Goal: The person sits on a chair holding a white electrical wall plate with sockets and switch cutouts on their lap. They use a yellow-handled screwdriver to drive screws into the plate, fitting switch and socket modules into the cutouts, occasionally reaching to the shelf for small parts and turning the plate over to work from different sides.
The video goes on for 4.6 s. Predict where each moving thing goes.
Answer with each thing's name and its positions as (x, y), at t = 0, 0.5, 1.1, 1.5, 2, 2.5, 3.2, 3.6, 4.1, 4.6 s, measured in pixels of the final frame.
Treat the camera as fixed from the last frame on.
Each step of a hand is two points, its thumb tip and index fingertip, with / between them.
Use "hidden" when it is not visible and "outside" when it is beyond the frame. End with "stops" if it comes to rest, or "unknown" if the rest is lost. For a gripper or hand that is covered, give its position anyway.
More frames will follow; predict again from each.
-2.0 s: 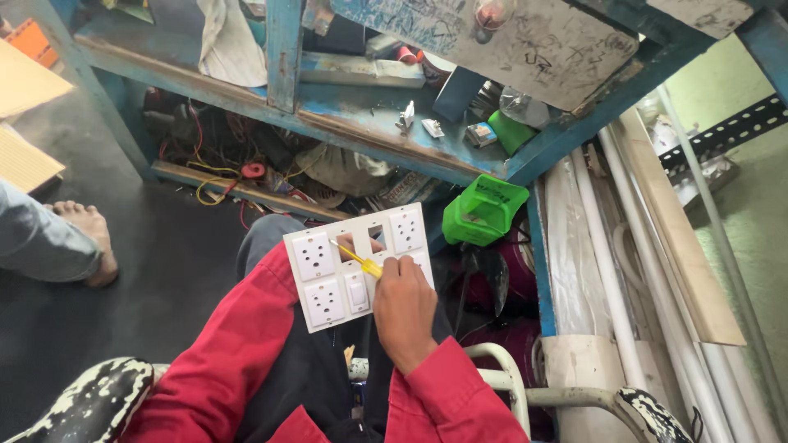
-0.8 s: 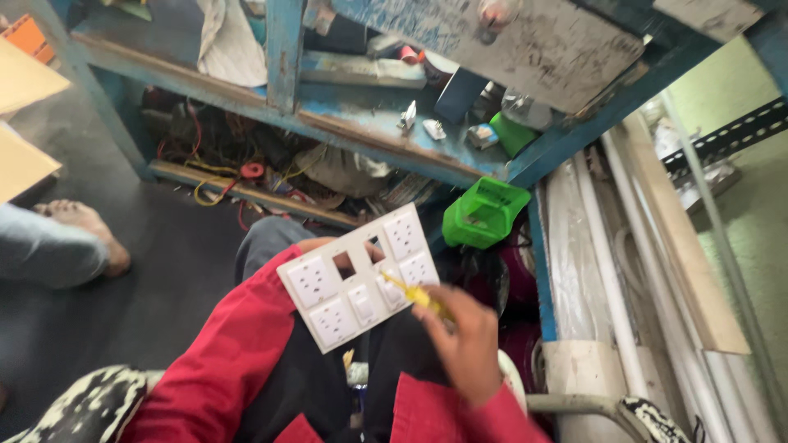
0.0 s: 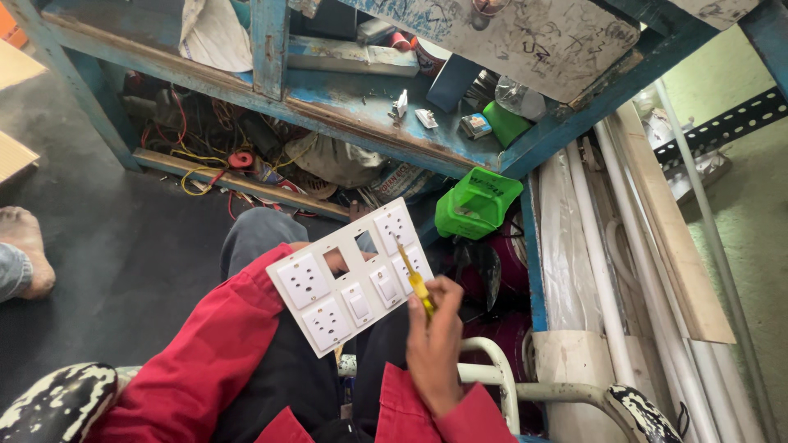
white socket and switch plate: (351, 277) (375, 298) (371, 305) (368, 306) (361, 311) (366, 313) (370, 310) (367, 308) (361, 305) (357, 303)
yellow-handled screwdriver: (416, 282) (416, 270) (415, 279) (410, 279) (404, 281) (396, 287) (403, 285) (399, 283) (418, 275) (427, 271)
left hand: (371, 262)/(389, 260) (401, 301)/(413, 273) (390, 298)/(401, 276) (390, 293)/(402, 282) (382, 300)/(393, 292) (382, 301)/(393, 294) (390, 297)/(401, 293) (388, 298)/(398, 295) (384, 295)/(394, 295) (380, 282)/(391, 284)
right hand: (413, 295)/(427, 283) (409, 285)/(417, 274) (407, 290)/(410, 290) (391, 306)/(404, 292) (390, 307)/(404, 292) (393, 297)/(404, 292) (399, 295)/(412, 295) (398, 294)/(410, 292) (408, 285)/(413, 289) (411, 286)/(419, 285)

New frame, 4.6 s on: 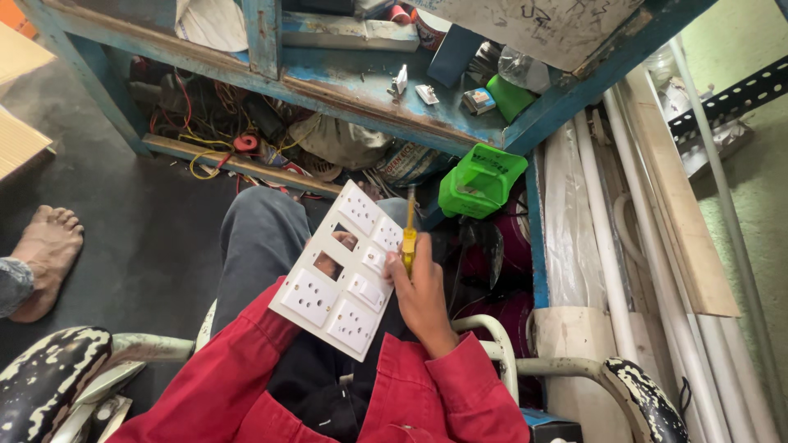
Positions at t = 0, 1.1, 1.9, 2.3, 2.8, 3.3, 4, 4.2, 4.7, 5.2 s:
white socket and switch plate: (341, 271) (334, 304) (350, 309) (360, 301) (340, 263) (342, 285) (417, 265) (415, 265) (371, 252) (369, 288)
yellow-handled screwdriver: (409, 237) (354, 253) (370, 252) (399, 246) (329, 257) (382, 235) (472, 256) (473, 253) (456, 249) (429, 291)
left hand: (367, 251)/(379, 254) (306, 266)/(321, 276) (331, 281)/(339, 289) (328, 268)/(343, 278) (322, 224)/(335, 229) (352, 238)/(357, 248) (357, 65)/(360, 60) (373, 47)/(363, 44) (312, 210)/(377, 214) (355, 269)/(377, 257)
right hand: (392, 251)/(401, 252) (343, 275)/(359, 263) (355, 279)/(376, 271) (375, 272)/(394, 250) (327, 261)/(334, 248) (376, 240)/(389, 233) (459, 255)/(469, 253) (459, 253)/(473, 249) (436, 250)/(433, 253) (432, 300)/(431, 273)

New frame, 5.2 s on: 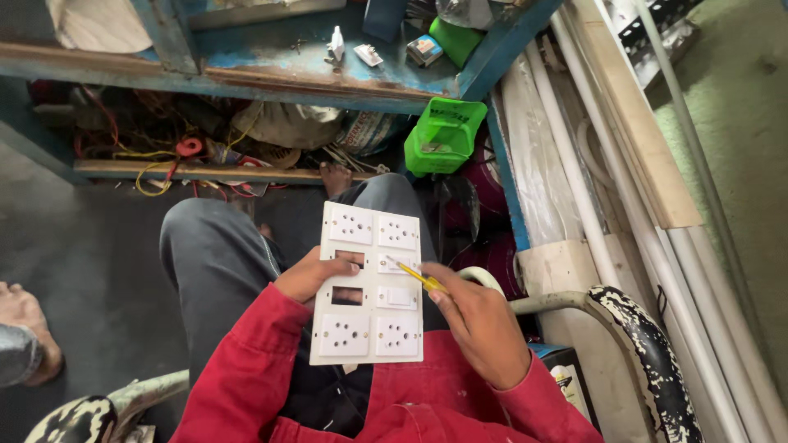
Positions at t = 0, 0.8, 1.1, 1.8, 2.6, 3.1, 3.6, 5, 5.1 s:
white socket and switch plate: (369, 283) (371, 279) (372, 280) (372, 279) (368, 285) (354, 274) (346, 247) (337, 260) (336, 259)
yellow-handled screwdriver: (430, 283) (429, 284) (429, 289) (431, 289) (401, 270) (393, 266) (379, 255) (390, 272) (391, 270)
left hand: (352, 269)/(370, 251) (355, 278)/(373, 248) (353, 280)/(375, 244) (356, 279)/(375, 248) (348, 286)/(373, 253) (340, 263)/(364, 242) (345, 229)/(366, 230) (338, 235)/(353, 241) (339, 236)/(354, 241)
right hand: (434, 291)/(428, 265) (426, 295)/(422, 272) (431, 296)/(427, 273) (429, 293)/(426, 272) (412, 276)/(423, 273) (408, 280)/(414, 269) (395, 265)/(385, 257) (409, 282)/(400, 273) (411, 282)/(400, 273)

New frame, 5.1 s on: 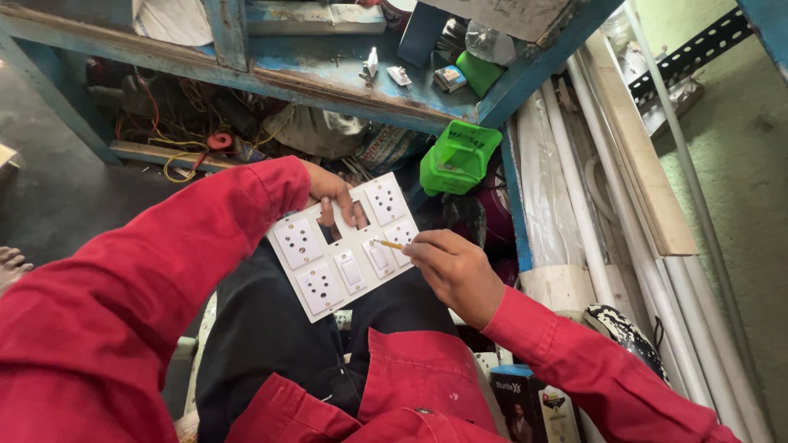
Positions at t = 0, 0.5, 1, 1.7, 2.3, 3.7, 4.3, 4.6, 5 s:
yellow-handled screwdriver: (399, 247) (394, 251) (396, 250) (394, 252) (386, 251) (410, 247) (363, 255) (368, 266) (358, 255)
right hand: (416, 262)/(408, 251) (406, 270)/(403, 259) (398, 263)/(408, 255) (394, 259)/(412, 264) (388, 264)/(403, 261) (399, 241)/(400, 238) (376, 252)/(379, 248) (383, 253)/(375, 243) (367, 249)/(379, 244)

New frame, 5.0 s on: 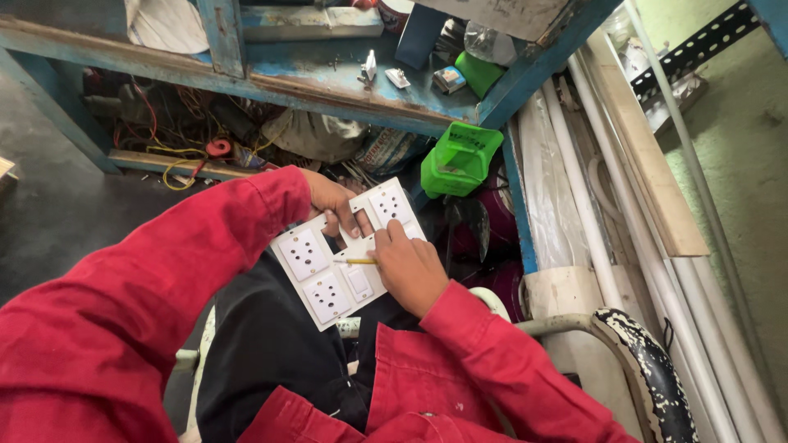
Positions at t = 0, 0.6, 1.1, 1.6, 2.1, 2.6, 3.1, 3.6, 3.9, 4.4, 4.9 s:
yellow-handled screwdriver: (363, 261) (355, 262) (375, 296) (423, 251) (414, 279) (412, 273) (379, 269) (378, 274) (373, 272) (377, 269) (397, 271)
right hand: (372, 254)/(384, 249) (385, 259)/(382, 250) (380, 271)/(377, 261) (422, 268)/(413, 243) (412, 286)/(407, 269) (407, 278)/(408, 268) (396, 283)/(403, 279) (391, 297)/(396, 290) (386, 299)/(385, 272) (393, 284)/(401, 278) (399, 278)/(406, 266)

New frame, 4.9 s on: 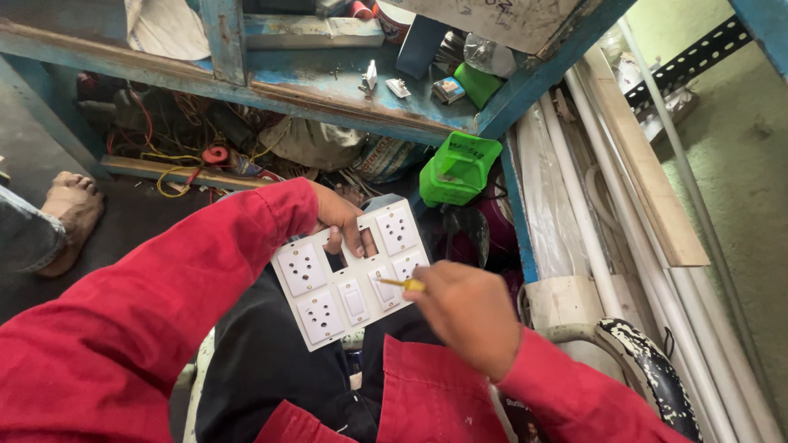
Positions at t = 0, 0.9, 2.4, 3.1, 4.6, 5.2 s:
white socket and switch plate: (352, 273) (350, 279) (371, 311) (343, 269) stops
yellow-handled screwdriver: (410, 284) (352, 290) (418, 367) (477, 282) (372, 274) (364, 292)
left hand: (357, 252)/(370, 255) (353, 258)/(365, 263) (375, 276)/(385, 286) (351, 254)/(362, 261) stops
right hand: (412, 291)/(420, 279) (386, 290)/(386, 268) (401, 335)/(397, 324) (477, 308)/(475, 284) (376, 276)/(385, 274) (378, 283)/(381, 280)

